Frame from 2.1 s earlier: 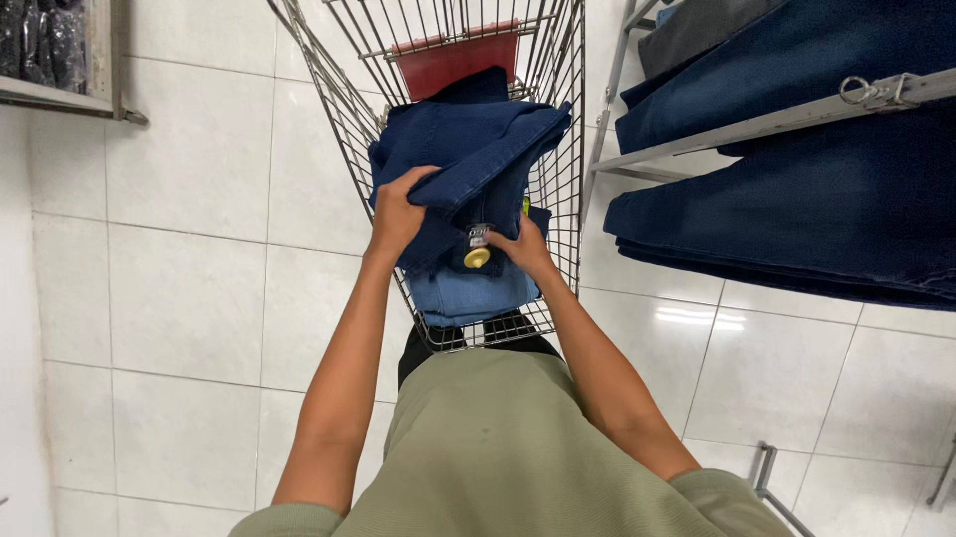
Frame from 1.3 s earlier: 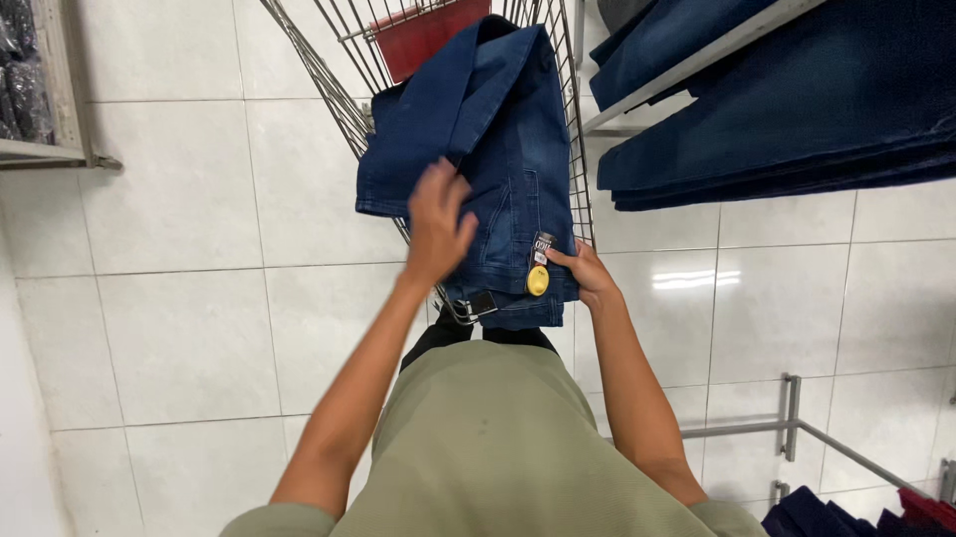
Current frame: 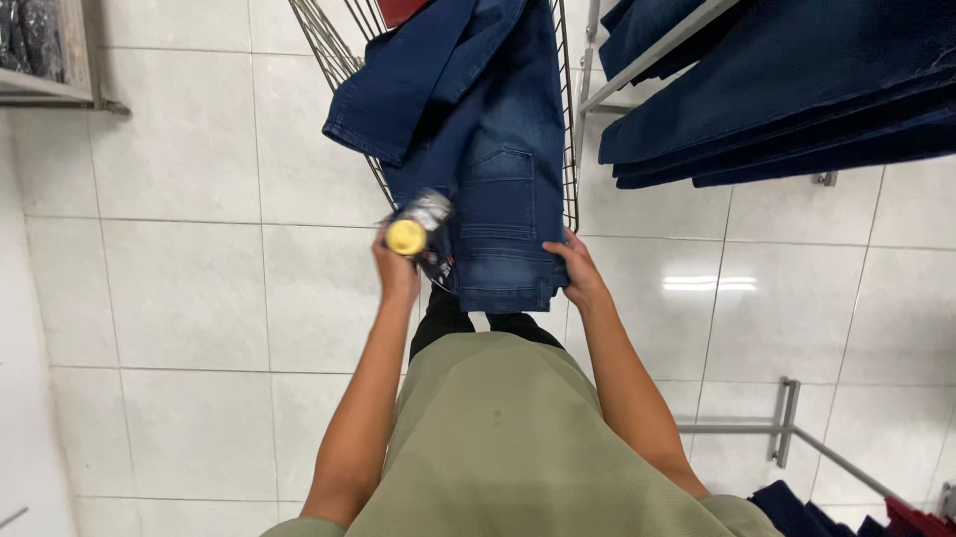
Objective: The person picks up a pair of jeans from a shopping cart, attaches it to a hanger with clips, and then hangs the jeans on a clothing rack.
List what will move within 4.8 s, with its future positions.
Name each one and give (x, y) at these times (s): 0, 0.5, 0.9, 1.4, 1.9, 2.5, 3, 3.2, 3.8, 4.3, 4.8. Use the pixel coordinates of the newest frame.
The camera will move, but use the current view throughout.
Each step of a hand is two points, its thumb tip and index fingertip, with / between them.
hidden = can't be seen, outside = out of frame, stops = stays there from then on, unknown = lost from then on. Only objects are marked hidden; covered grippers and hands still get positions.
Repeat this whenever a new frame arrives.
dark blue jeans with yellow tag: (481, 149) (478, 156) (478, 163) (469, 168) (472, 167) (476, 176) (459, 248) (442, 290) (429, 432) outside outside
left hand: (416, 233)/(412, 212) (400, 283)/(397, 267) (393, 275)/(394, 256) (404, 248)/(401, 251) (406, 265)/(396, 259) (369, 258)/(365, 250) (339, 280)/(339, 271) (344, 338)/(336, 316) (336, 465)/(325, 435) outside outside
right hand: (539, 244)/(545, 221) (549, 259)/(572, 247) (522, 268)/(543, 260) (398, 322)/(417, 264) (566, 254)/(580, 249) (545, 277)/(549, 262) (529, 360)/(539, 354) (488, 405)/(495, 401) (462, 531)/(469, 531) outside outside

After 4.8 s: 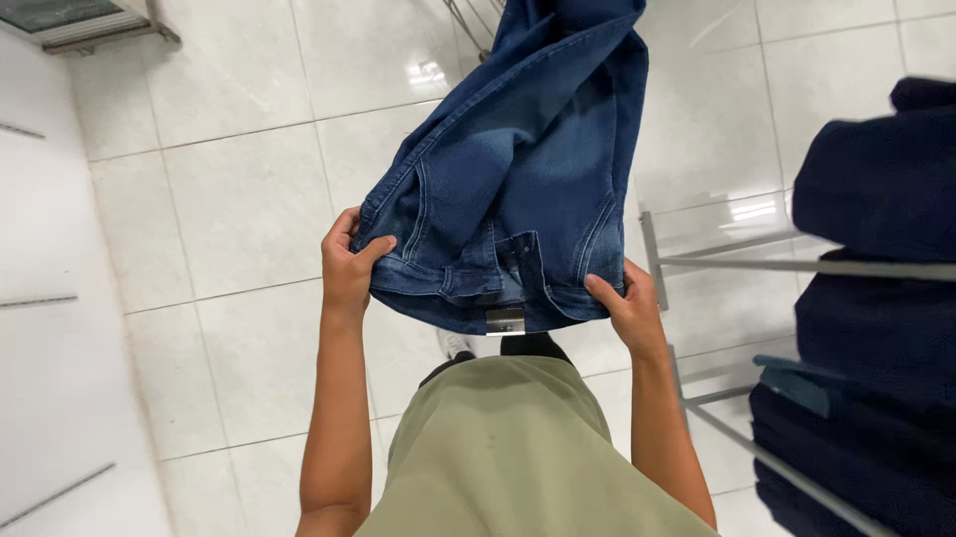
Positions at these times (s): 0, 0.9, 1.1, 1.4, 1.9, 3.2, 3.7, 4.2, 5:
dark blue jeans with yellow tag: (508, 186) (420, 298) (421, 300) (432, 264) (449, 177) (475, 211) (461, 309) (455, 305) (436, 283)
left hand: (396, 238)/(379, 210) (319, 252)/(299, 233) (316, 238)/(301, 230) (322, 195)/(321, 202) (360, 214)/(345, 184) (458, 270)/(453, 234) (331, 291)/(373, 268) (348, 316)/(400, 309) (289, 307)/(335, 305)
right hand: (585, 276)/(591, 272) (543, 281)/(551, 278) (540, 295)/(544, 295) (536, 291)/(536, 294) (529, 224)/(523, 231) (534, 331)/(510, 339) (590, 275)/(607, 209) (526, 235)/(520, 179) (497, 177)/(481, 128)

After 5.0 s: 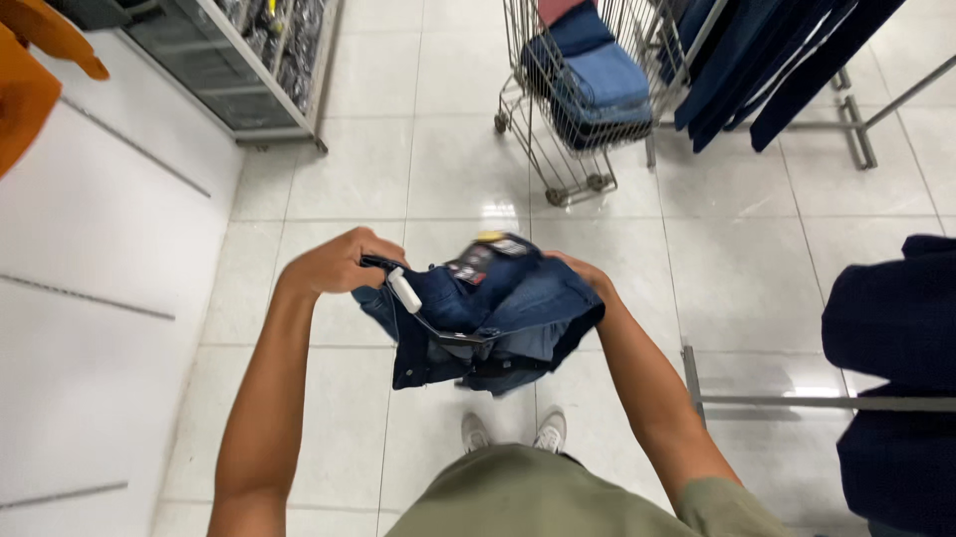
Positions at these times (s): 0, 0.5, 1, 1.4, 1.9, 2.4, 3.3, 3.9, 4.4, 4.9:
dark blue jeans with yellow tag: (481, 310) (474, 268) (517, 237) (571, 216) (599, 181) (625, 93) outside (616, 40) (616, 25) (629, 24)
left hand: (380, 279)/(411, 283) (384, 228)/(373, 196) (429, 171)/(432, 156) (474, 138)/(479, 119) (497, 90)/(501, 73) (542, 40)/(549, 22) outside outside (581, 29)/(578, 17) (674, 67)/(676, 71)
right hand: (544, 249)/(537, 216) (585, 230)/(580, 206) (629, 198)/(628, 178) (675, 193)/(706, 157) (712, 173)/(719, 147) (771, 66)/(773, 43) outside outside outside (721, 97)/(716, 99)

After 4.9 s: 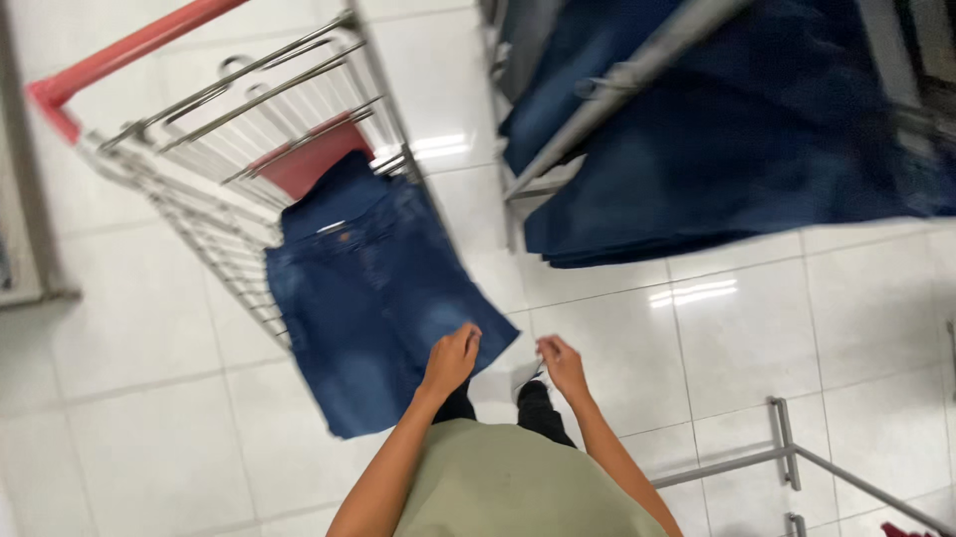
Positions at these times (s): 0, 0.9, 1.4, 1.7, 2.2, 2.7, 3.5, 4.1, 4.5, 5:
metal hanger with black clips: hidden hidden outside outside outside outside outside outside (947, 313) (839, 386)
left hand: (473, 336)/(478, 336) (758, 351)/(751, 354) outside outside outside outside outside outside (902, 311)/(879, 300) (805, 393)/(780, 366)
right hand: (544, 343)/(539, 341) (816, 357)/(806, 350) outside outside outside outside outside outside outside (840, 398)/(828, 394)

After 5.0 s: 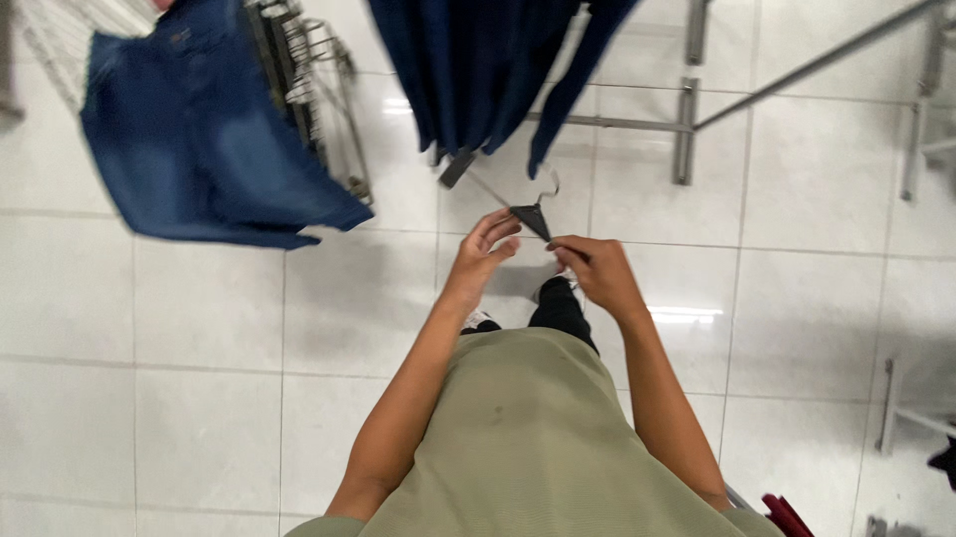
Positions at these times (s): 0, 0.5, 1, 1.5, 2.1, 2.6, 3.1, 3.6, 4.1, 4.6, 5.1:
dark blue jeans with yellow tag: (202, 134) (202, 134) (202, 134) (202, 134) (202, 134) (224, 120) (99, 30) (71, 15) (92, 36) (84, 30) (72, 20)
metal hanger with black clips: (529, 218) (419, 241) (281, 168) (113, 52) (209, 23) (204, 14) outside outside outside outside outside
left hand: (520, 241)/(511, 215) (343, 233)/(347, 228) (224, 181)/(229, 179) (70, 71)/(81, 67) (171, 43)/(133, 40) (207, 90)/(187, 82) (97, 18)/(88, 24) outside/(77, 7) (99, 23)/(93, 19) (88, 29)/(64, 15) (81, 23)/(47, 4)
right hand: (559, 256)/(545, 248) (475, 244)/(465, 249) (339, 171)/(332, 168) (185, 83)/(195, 95) (252, 42)/(248, 43) (245, 32)/(239, 31) (181, 1)/outside (167, 2)/outside outside outside outside

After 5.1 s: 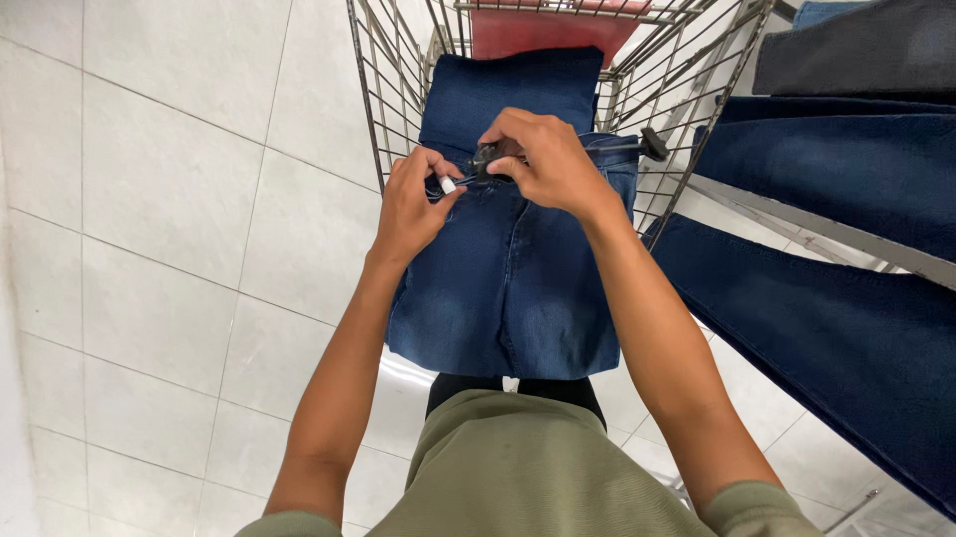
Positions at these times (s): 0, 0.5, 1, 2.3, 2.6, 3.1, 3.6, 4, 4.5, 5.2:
dark blue jeans with yellow tag: (508, 268) (506, 274) (507, 274) (526, 261) (524, 269) (534, 264) (534, 260) (537, 262) (529, 267) (526, 268)
metal hanger with black clips: (565, 151) (551, 151) (552, 154) (534, 127) (540, 129) (526, 132) (531, 133) (543, 128) (533, 135) (536, 133)
left hand: (465, 191)/(446, 176) (455, 183)/(424, 164) (464, 184)/(436, 146) (636, 129)/(639, 103) (648, 135)/(620, 127) (656, 128)/(631, 126) (656, 115)/(623, 134) (652, 110)/(619, 126) (647, 122)/(620, 131) (652, 122)/(621, 133)
right hand: (483, 170)/(485, 146) (468, 174)/(474, 161) (480, 173)/(471, 141) (619, 186)/(655, 168) (625, 209)/(638, 191) (645, 198)/(646, 191) (643, 203)/(644, 199) (606, 215)/(617, 198) (639, 211)/(660, 224) (607, 205)/(629, 204)

